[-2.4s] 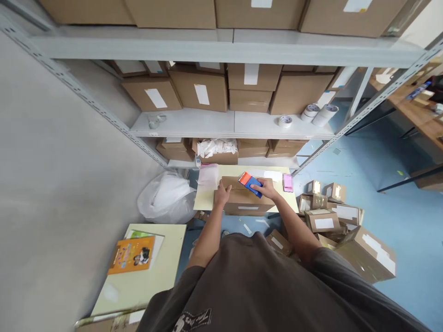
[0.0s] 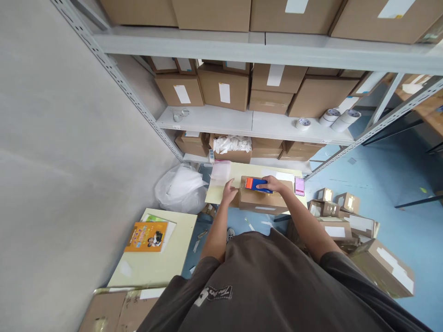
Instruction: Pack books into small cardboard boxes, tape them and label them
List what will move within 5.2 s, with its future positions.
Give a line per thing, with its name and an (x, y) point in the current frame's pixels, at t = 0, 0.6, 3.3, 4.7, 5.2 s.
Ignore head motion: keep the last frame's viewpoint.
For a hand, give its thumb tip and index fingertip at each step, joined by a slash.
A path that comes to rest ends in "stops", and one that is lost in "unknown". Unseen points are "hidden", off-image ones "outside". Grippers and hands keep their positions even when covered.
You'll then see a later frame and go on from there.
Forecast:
long brown cardboard box: (265, 195) (265, 195) (266, 188) (258, 181) (261, 177)
orange and blue tape dispenser: (258, 185) (264, 186) hidden (296, 205) (296, 205)
left hand: (242, 189)/(237, 177) (246, 196)/(248, 180) (252, 182)/(246, 177) (245, 193)/(240, 184) (247, 194)/(238, 178)

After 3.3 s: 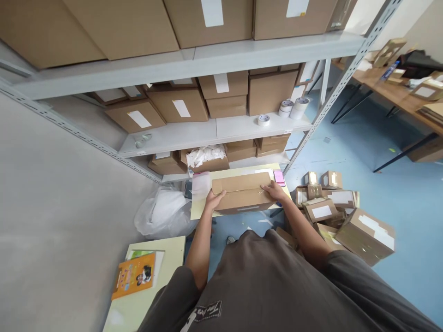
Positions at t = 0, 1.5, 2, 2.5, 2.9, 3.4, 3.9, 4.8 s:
long brown cardboard box: (242, 192) (237, 185) (237, 181) (236, 184) (234, 186) (239, 186) stops
left hand: (226, 190)/(221, 186) (226, 201)/(220, 193) (227, 202)/(215, 188) (221, 203)/(212, 190) (223, 185)/(223, 180) (228, 207)/(222, 190) (228, 198)/(224, 198) (231, 201)/(224, 198)

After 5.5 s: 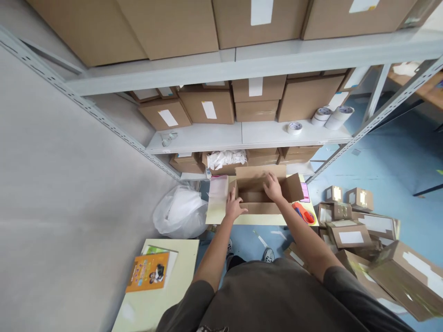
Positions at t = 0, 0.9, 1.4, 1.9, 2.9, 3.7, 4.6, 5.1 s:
clear zip bag with pink strip: (218, 188) (216, 186) (212, 190) (212, 194) (229, 179) (263, 193) (265, 198) (265, 198)
right hand: (264, 182)/(264, 173) (218, 186)/(220, 185) (218, 189)/(222, 187) unknown

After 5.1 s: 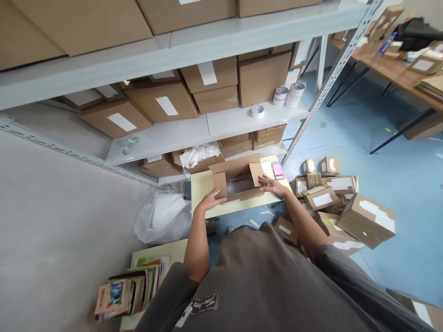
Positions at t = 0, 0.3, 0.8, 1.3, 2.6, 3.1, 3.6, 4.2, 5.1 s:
long brown cardboard box: (239, 182) (238, 181) (239, 180) (239, 183) (223, 187) (220, 186) (218, 186) (222, 186) (225, 190)
orange and blue tape dispenser: (280, 191) (280, 191) (280, 191) (280, 191) (280, 191) (280, 188) (277, 188) (268, 180) (229, 182)
left hand: (226, 199)/(222, 190) (222, 187)/(211, 179) (230, 183)/(219, 162) (223, 184)/(224, 181) (204, 187)/(199, 184) (205, 182)/(197, 185) (204, 182)/(193, 185) (205, 183)/(197, 185) (201, 184)/(200, 181)
right hand: (259, 189)/(257, 181) (258, 179)/(260, 172) (256, 181)/(265, 168) (258, 182)/(260, 172) (241, 187)/(244, 177) (271, 185)/(273, 176) (279, 192)/(277, 188) (267, 182)/(269, 181) (220, 185)/(230, 183)

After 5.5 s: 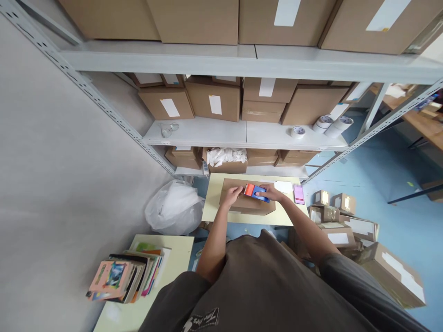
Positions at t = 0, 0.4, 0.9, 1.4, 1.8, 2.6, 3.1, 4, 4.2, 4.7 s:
orange and blue tape dispenser: (257, 193) (266, 194) (270, 194) (269, 193) (267, 194) (265, 192) (260, 188) (252, 189) stops
left hand: (244, 186)/(245, 190) (254, 186)/(253, 189) (263, 188)/(262, 191) unknown
right hand: (256, 194)/(261, 195) (267, 196)/(264, 196) (272, 198)/(267, 197) (270, 198)/(267, 196) (268, 197)/(265, 196) (264, 195)/(262, 194) (259, 190)/(264, 191) (247, 191)/(255, 191) stops

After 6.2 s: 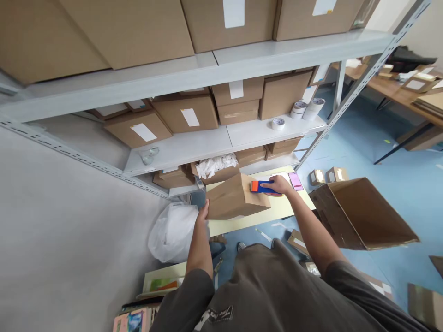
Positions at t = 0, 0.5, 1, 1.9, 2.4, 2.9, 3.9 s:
long brown cardboard box: (237, 196) (219, 201) (231, 197) (251, 190) hidden hidden (248, 193)
orange and blue tape dispenser: (265, 187) (219, 190) (237, 183) (289, 185) (238, 183) (235, 193) (295, 181)
left hand: (209, 198)/(212, 204) (199, 195)/(202, 197) unknown
right hand: (260, 184)/(271, 188) (212, 190)/(222, 184) (231, 184)/(238, 177) (286, 180)/(297, 185) (234, 181)/(244, 182) (230, 193)/(237, 187) (289, 179)/(299, 181)

